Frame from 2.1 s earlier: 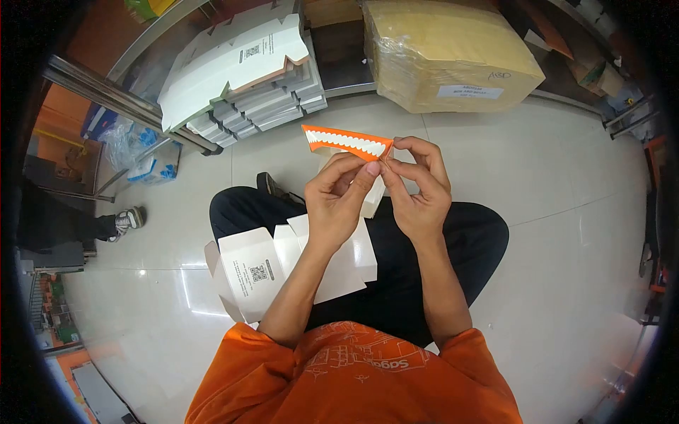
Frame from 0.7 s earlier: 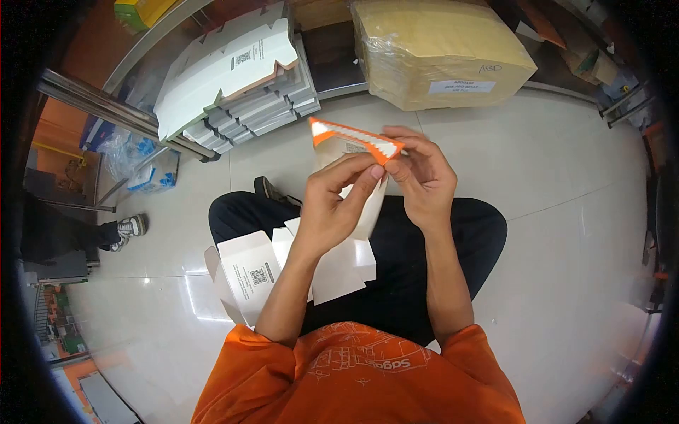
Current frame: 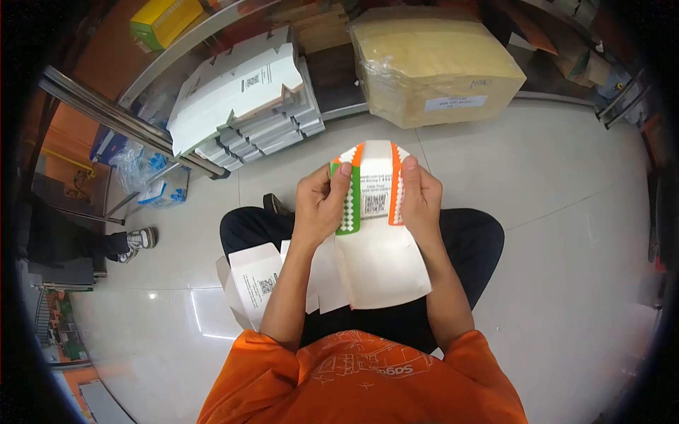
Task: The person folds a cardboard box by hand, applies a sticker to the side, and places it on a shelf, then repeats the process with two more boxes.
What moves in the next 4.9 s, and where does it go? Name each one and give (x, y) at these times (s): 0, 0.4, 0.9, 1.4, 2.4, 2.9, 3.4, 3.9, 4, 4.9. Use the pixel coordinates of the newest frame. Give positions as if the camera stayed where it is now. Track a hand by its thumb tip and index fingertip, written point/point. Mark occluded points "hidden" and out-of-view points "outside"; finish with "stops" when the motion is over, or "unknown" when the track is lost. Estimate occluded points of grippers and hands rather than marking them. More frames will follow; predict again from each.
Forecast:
orange, green and yellow clamshell box: (378, 220) (354, 243) (364, 257) (357, 247) hidden outside outside hidden hidden hidden
printed "joy in every bite" folding box: (278, 281) (278, 281) (278, 281) (278, 281) (278, 281) (278, 281) (278, 281) (276, 278) (270, 278) (256, 262)
left hand: (345, 163)/(351, 182) (342, 168)/(346, 188) (343, 173)/(341, 201) (328, 179)/(333, 202) outside outside (199, 27)/(205, 0) (235, 283)/(224, 272) (227, 281)/(216, 270) (224, 276)/(204, 252)
right hand: (406, 161)/(390, 173) (395, 166)/(381, 189) (371, 181)/(381, 207) (375, 177)/(381, 186) unknown

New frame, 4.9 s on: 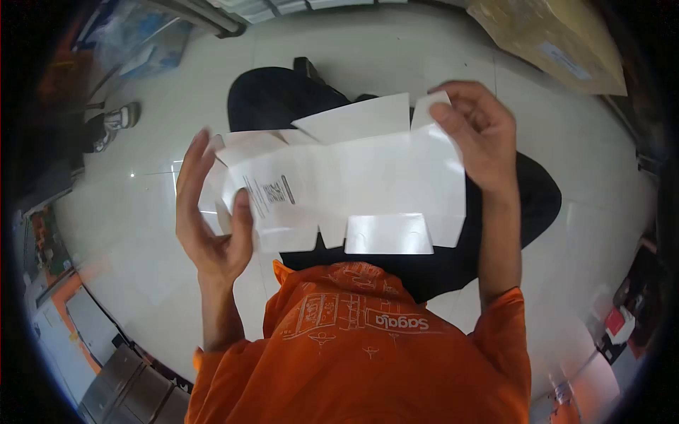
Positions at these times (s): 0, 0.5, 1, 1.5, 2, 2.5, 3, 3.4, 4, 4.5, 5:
printed "joy in every bite" folding box: (339, 178) (344, 148) (452, 8) (286, 46) (253, 65) (228, 68) (202, 72) (199, 77) (208, 81) (198, 89) (150, 79)
flat white box blank with QR code: (260, 139) (260, 139) (260, 139) (260, 139) (260, 139) (260, 139) (260, 139) (260, 139) (260, 139) (260, 139) (297, 213)
left hand: (238, 181)/(204, 139) (314, 46)/(292, 44) (431, 34)/(432, 6) (328, 91)/(322, 89) (275, 114)/(277, 125) (267, 138)/(266, 134) (254, 148)/(257, 139) (259, 158)/(263, 141) (254, 163)/(261, 151) (229, 155)/(227, 158) (151, 149)/(151, 138)
right hand: (434, 106)/(432, 87) (408, 52)/(394, 35) (433, 12)/outside (345, 53)/(338, 52) (302, 98)/(302, 111) (281, 132)/(288, 131) (270, 144)/(277, 141) (267, 154)/(277, 152) (263, 152)/(270, 156) (305, 134)/(294, 103) (330, 121)/(326, 99)

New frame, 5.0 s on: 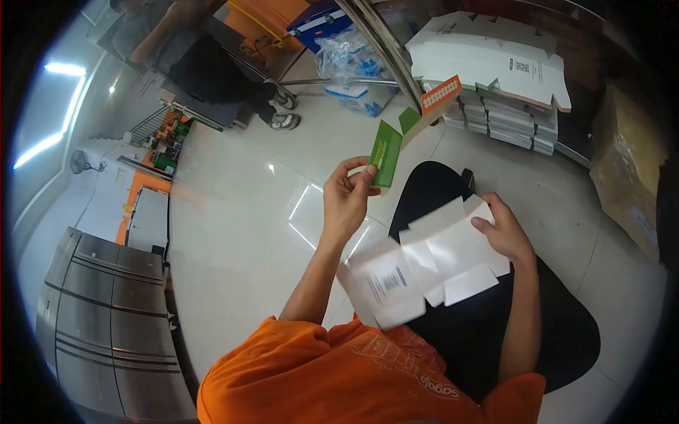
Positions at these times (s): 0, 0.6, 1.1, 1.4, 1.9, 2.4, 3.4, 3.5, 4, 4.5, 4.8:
printed "joy in every bite" folding box: (405, 132) (443, 175) (396, 186) (404, 207) (412, 180) (425, 215) (450, 218) (448, 221) (448, 217) (455, 213) (459, 209)
flat white box blank with QR code: (424, 265) (412, 287) stops
left hand: (373, 165)/(371, 159) (412, 238)/(409, 226) (407, 170)/(416, 186) (438, 204)/(440, 202) (443, 184)/(441, 174) (466, 204)/(463, 191) (462, 212)/(458, 195) (461, 215)/(457, 196) (461, 210)/(458, 191) (467, 195)/(465, 177) (473, 199)/(473, 180)
right hand: (473, 223)/(477, 207) (444, 219)/(449, 192) (445, 217)/(434, 198) (461, 201)/(459, 185) (467, 200)/(471, 189) (476, 190)/(481, 182) (503, 188)/(506, 185) (502, 192)/(506, 187) (510, 202)/(512, 199) (513, 198)/(515, 193) (515, 201)/(524, 199)

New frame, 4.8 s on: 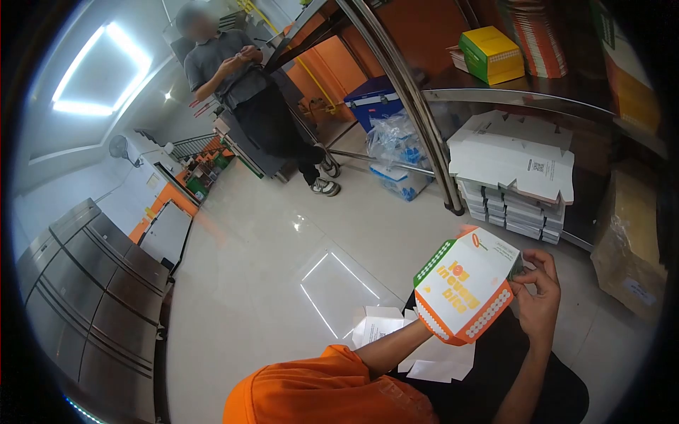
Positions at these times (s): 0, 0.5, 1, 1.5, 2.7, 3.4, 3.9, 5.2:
printed "joy in every bite" folding box: (469, 284) (473, 294) (489, 284) (499, 222) (539, 254) (556, 255) (550, 255) (531, 265)
left hand: (481, 277)/(483, 263) (485, 276)/(488, 263) (462, 225)/(487, 234) (483, 263)/(482, 253) (543, 254)/(548, 246) (557, 265)/(564, 259) (548, 258)/(555, 251) (524, 226)/(539, 230)
right hand: (513, 278)/(520, 276) (511, 277)/(522, 261) (522, 267)/(534, 245) (550, 271)/(552, 250) (558, 279)/(563, 280) (567, 282)/(572, 280) (571, 280)/(570, 276) (538, 271)/(553, 245)

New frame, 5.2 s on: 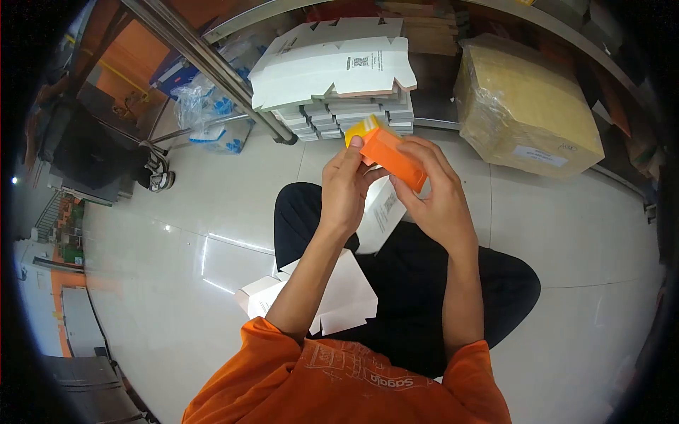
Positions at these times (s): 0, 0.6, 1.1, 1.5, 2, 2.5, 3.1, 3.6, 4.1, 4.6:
printed "joy in every bite" folding box: (382, 175) (385, 180) (389, 189) (387, 191) (381, 185) (379, 186) (380, 182) (376, 184) (378, 178) (391, 177)
left hand: (352, 133)/(378, 130) (399, 161)/(396, 146) (406, 169)/(402, 160) (396, 175)/(398, 163) (395, 169)/(395, 156) (393, 179)/(395, 169) (393, 179)/(396, 169) (393, 173)/(392, 160) (394, 178)/(395, 157) (425, 227)/(404, 156)
right hand: (396, 179)/(404, 142) (410, 162)/(414, 142) (418, 169)/(420, 157) (413, 176)/(419, 168) (422, 169)/(424, 163) (435, 181)/(432, 177) (418, 188)/(422, 180) (406, 180)/(414, 171) (406, 180)/(414, 172) (408, 164)/(432, 149)

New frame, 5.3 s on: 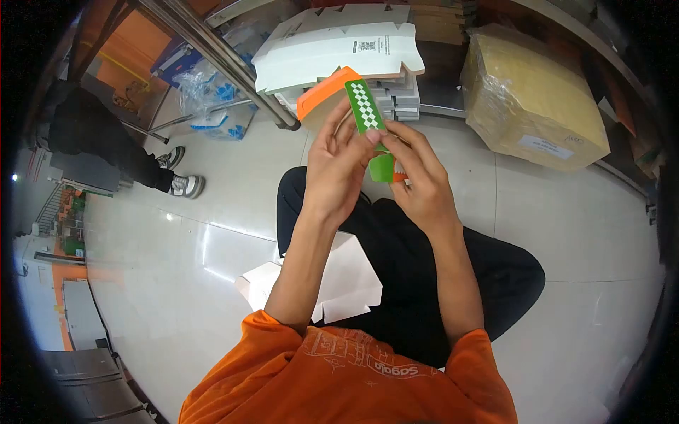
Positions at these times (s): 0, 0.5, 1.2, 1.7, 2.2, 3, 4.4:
printed "joy in every bite" folding box: (355, 119) (358, 110) (348, 100) (368, 89) (340, 103) (335, 112) (353, 118)
left hand: (375, 132)/(354, 96) (395, 157)/(389, 125) (386, 145)/(384, 133) (394, 148)/(389, 137) (383, 144)/(372, 133) (382, 148)/(387, 134) (377, 132)/(359, 112)
right hand: (391, 167)/(382, 132) (390, 160)/(403, 129) (407, 145)/(406, 137) (424, 136)/(424, 142) (402, 146)/(402, 145) (402, 151)/(404, 148) (399, 155)/(403, 126)

